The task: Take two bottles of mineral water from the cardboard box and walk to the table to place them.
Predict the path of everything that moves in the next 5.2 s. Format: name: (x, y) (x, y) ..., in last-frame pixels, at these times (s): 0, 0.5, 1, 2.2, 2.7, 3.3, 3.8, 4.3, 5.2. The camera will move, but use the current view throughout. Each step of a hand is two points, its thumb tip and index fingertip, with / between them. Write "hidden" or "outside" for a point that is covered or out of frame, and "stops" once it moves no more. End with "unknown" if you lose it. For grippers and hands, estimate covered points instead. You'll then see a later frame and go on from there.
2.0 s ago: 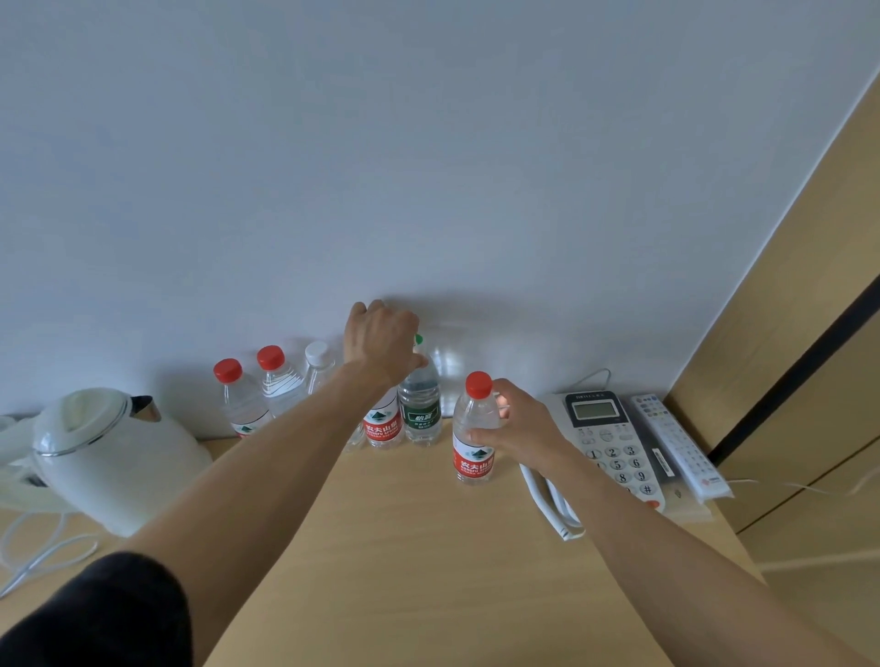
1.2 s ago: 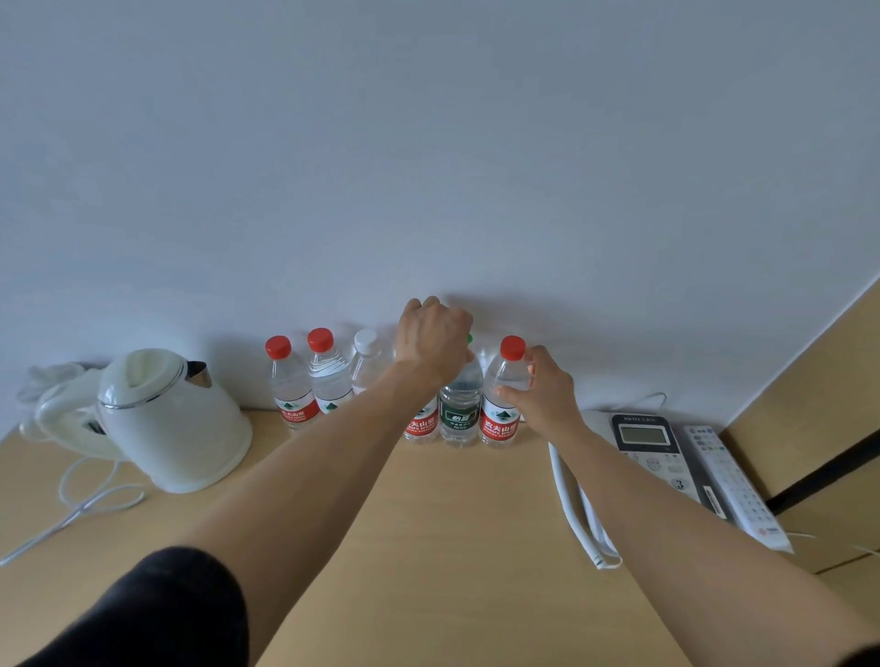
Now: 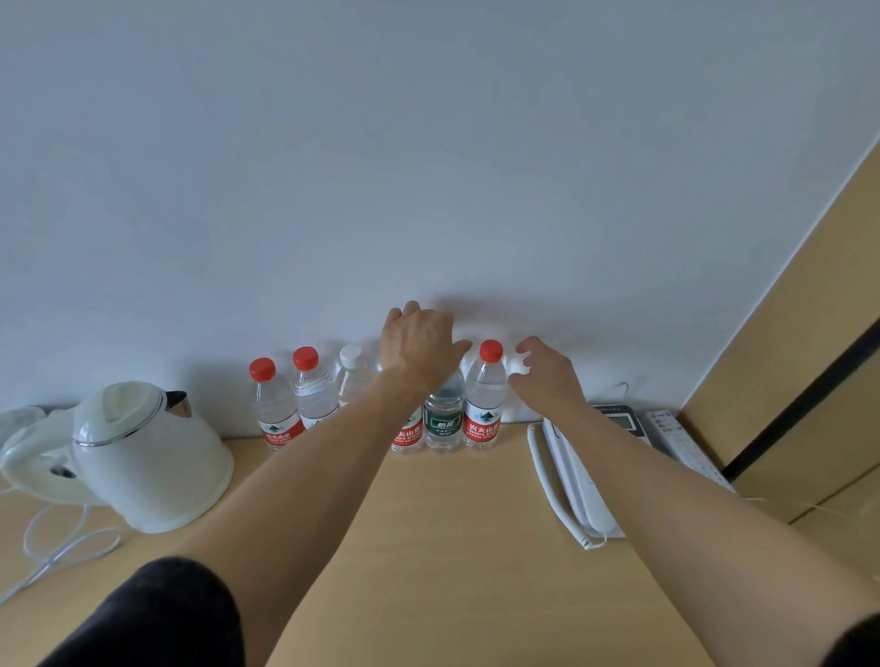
left hand: (466, 335)/(441, 329) (589, 330)/(572, 314) outside/(856, 431) unknown
right hand: (516, 378)/(518, 350) (611, 372)/(626, 354) outside unknown

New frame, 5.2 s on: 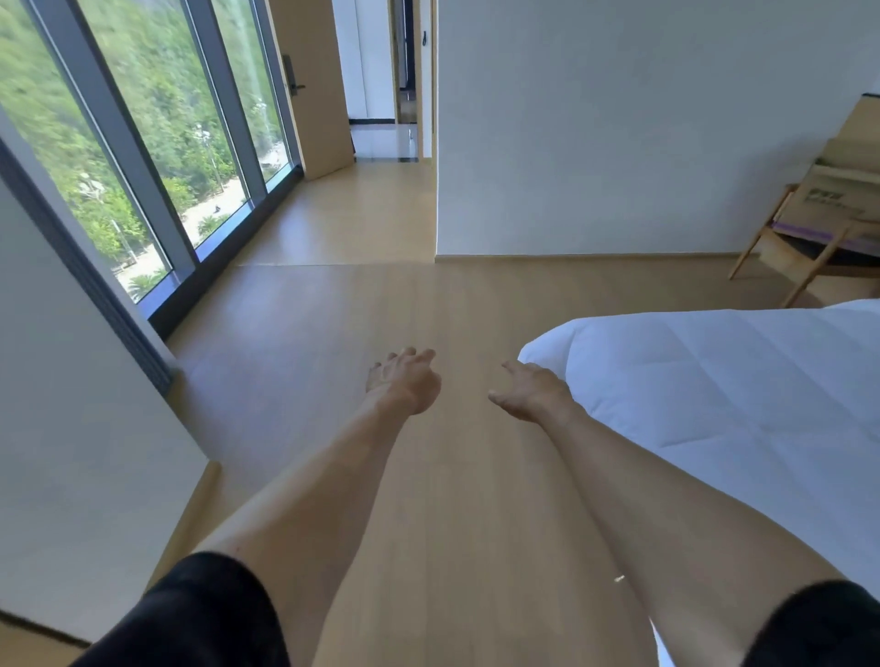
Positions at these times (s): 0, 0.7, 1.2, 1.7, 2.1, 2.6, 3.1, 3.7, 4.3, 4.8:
left hand: (428, 370)/(430, 350) (439, 261)/(443, 255) (462, 217)/(468, 213) (504, 179)/(507, 176) (532, 169)/(536, 168) (570, 159)/(579, 159) (623, 161)/(632, 162) (701, 159)/(707, 161) (787, 153)/(795, 155) (836, 157)/(842, 160)
right hand: (492, 390)/(504, 362) (479, 275)/(491, 263) (483, 227)/(495, 220) (520, 188)/(530, 185) (546, 179)/(556, 177) (584, 167)/(598, 166) (631, 174)/(647, 174) (705, 174)/(719, 176) (792, 159)/(812, 159) (844, 159)/(860, 160)

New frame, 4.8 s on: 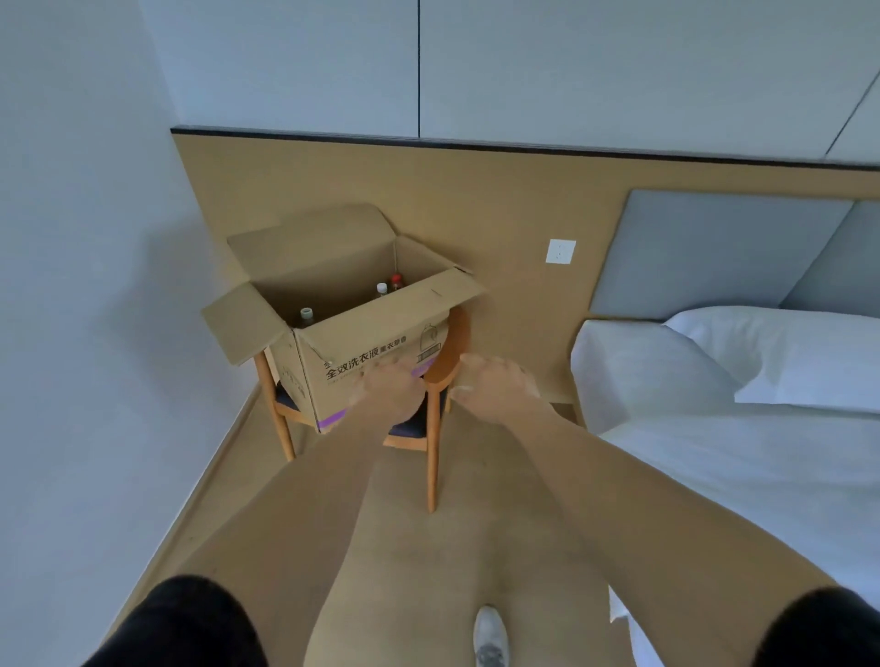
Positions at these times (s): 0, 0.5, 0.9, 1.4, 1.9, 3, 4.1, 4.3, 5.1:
white-capped Wahaha water bottle: hidden hidden hidden (409, 304) (409, 304) (405, 302) (351, 311) (353, 317) (351, 305)
left hand: (413, 376)/(411, 363) (420, 280)/(412, 269) (394, 256)/(387, 250) (361, 261)/(351, 257) (363, 285)/(350, 281) (409, 309)/(404, 310) (358, 323)/(346, 317) (364, 329)/(346, 322) (357, 317)/(342, 315)
right hand: (453, 388)/(464, 362) (446, 277)/(450, 260) (426, 252)/(426, 238) (399, 256)/(397, 246) (382, 276)/(375, 269) (391, 281)/(381, 273) (388, 300)/(375, 294) (386, 307)/(373, 297) (380, 308)/(371, 299)

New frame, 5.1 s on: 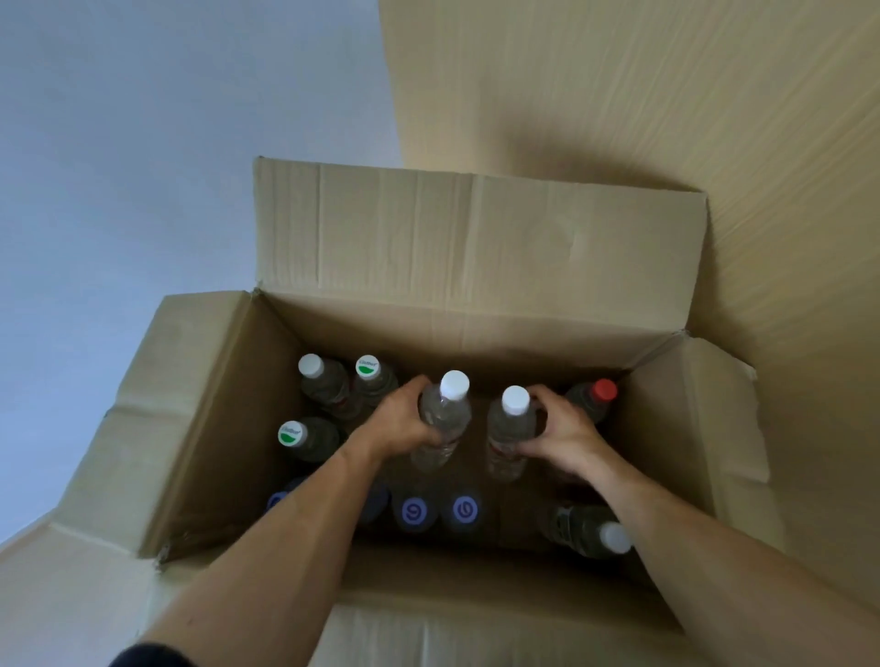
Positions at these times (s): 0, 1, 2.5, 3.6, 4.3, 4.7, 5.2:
white-capped Wahaha water bottle: (441, 421) (404, 386) hidden hidden hidden hidden hidden
white-capped Wahaha water bottle: (510, 433) (505, 382) outside hidden hidden hidden hidden
left hand: (443, 440)/(434, 401) (446, 358)/(421, 332) outside unknown
right hand: (504, 449)/(513, 403) (511, 317)/(474, 334) outside unknown

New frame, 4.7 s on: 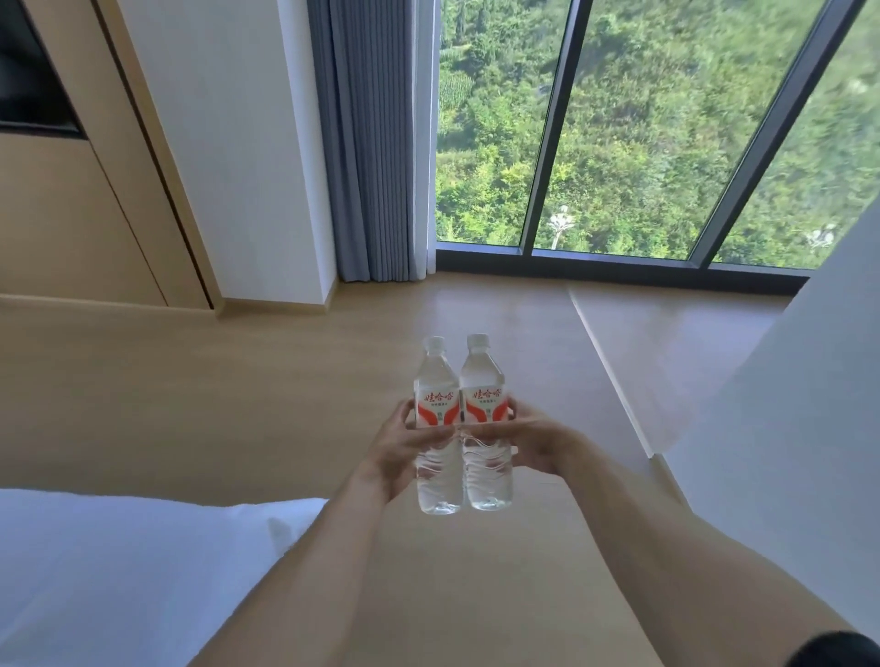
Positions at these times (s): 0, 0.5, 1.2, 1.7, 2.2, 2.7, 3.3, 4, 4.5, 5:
white-capped Wahaha water bottle: (437, 426) (370, 334) (285, 260) (216, 245) (108, 224) (13, 222) outside outside outside outside
white-capped Wahaha water bottle: (484, 424) (408, 334) (310, 251) (240, 234) (133, 210) (40, 217) outside outside outside outside
left hand: (456, 436)/(439, 405) (383, 337)/(372, 325) (299, 255)/(279, 254) (228, 240)/(208, 239) (121, 218)/(100, 217) (28, 214)/(3, 221) outside outside outside outside
right hand: (469, 439)/(470, 403) (395, 342)/(395, 329) (305, 257)/(294, 257) (234, 236)/(224, 239) (124, 212)/(115, 214) (38, 219)/(23, 221) outside outside outside outside

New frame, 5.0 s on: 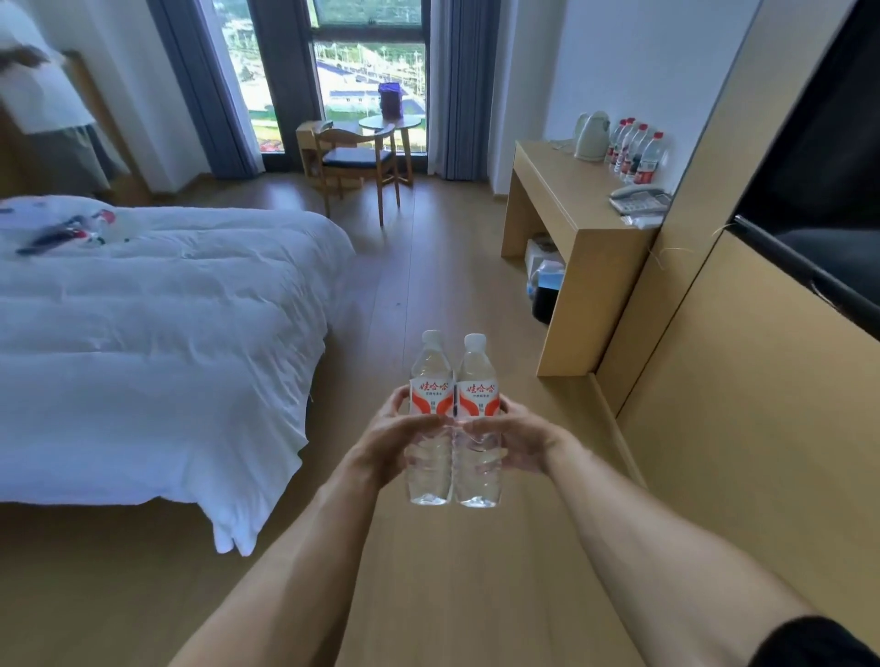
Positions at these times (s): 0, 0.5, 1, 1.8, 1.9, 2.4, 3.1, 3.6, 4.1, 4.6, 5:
white-capped Wahaha water bottle: (430, 418) (427, 287) (434, 228) (463, 172) (468, 170) (494, 150) (545, 143) (572, 135) (585, 136) stops
white-capped Wahaha water bottle: (477, 421) (461, 295) (461, 237) (482, 179) (487, 178) (508, 153) (556, 151) (582, 143) (592, 144) stops
left hand: (453, 423)/(432, 389) (437, 284)/(431, 273) (439, 227)/(439, 219) (470, 170)/(464, 166) (475, 168)/(470, 163) (497, 150)/(499, 147) (544, 143)/(551, 142) (572, 136)/(578, 133) (582, 135)/(594, 137) stops
right hand: (464, 436)/(467, 404) (447, 300)/(456, 288) (450, 240)/(459, 232) (474, 180)/(479, 177) (479, 179)/(484, 175) (496, 149)/(507, 153) (546, 147)/(560, 150) (572, 139)/(586, 143) (583, 141)/(600, 143) (582, 148)/(600, 143) (583, 153)/(602, 149)

